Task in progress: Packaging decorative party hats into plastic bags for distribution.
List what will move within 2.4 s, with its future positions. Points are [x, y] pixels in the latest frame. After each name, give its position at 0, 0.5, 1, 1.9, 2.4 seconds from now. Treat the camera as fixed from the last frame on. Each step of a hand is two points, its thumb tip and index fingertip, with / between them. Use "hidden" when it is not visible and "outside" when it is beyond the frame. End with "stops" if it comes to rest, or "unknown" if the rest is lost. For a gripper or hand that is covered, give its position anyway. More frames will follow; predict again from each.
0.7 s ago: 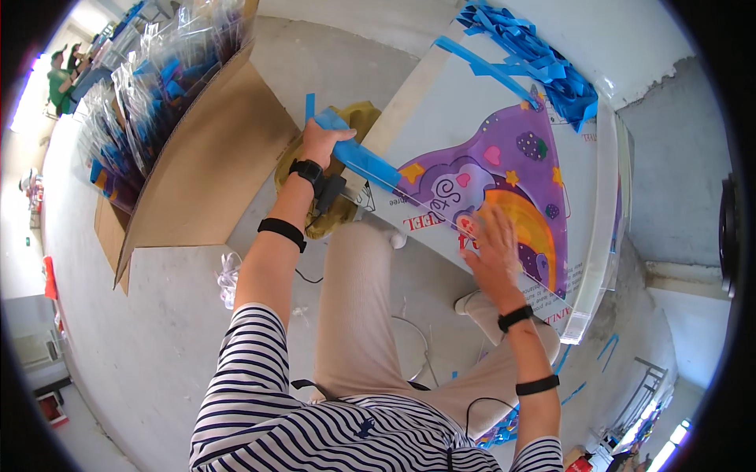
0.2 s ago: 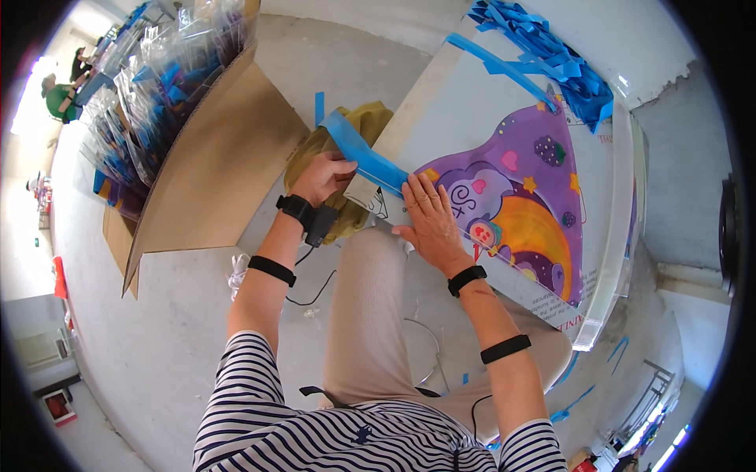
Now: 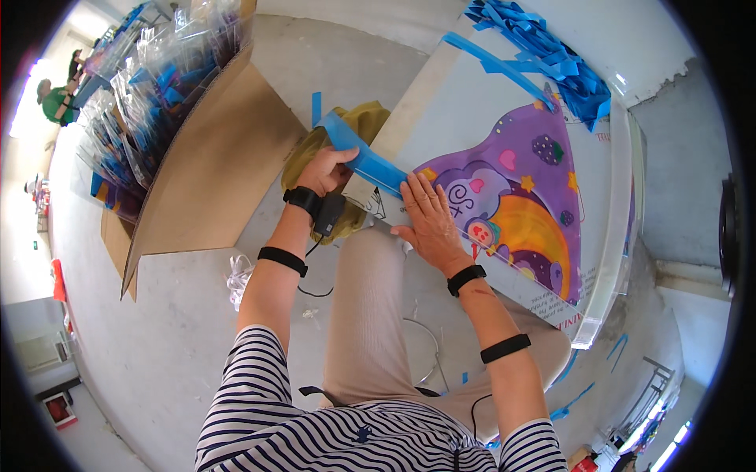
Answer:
blue ribbon tail: [361, 157] [367, 149] [366, 142] [451, 179] [426, 155]
left hand: [357, 149]/[357, 145] [363, 122]/[355, 122] [364, 132]/[356, 125] [445, 213]/[448, 207] [393, 180]/[396, 172]

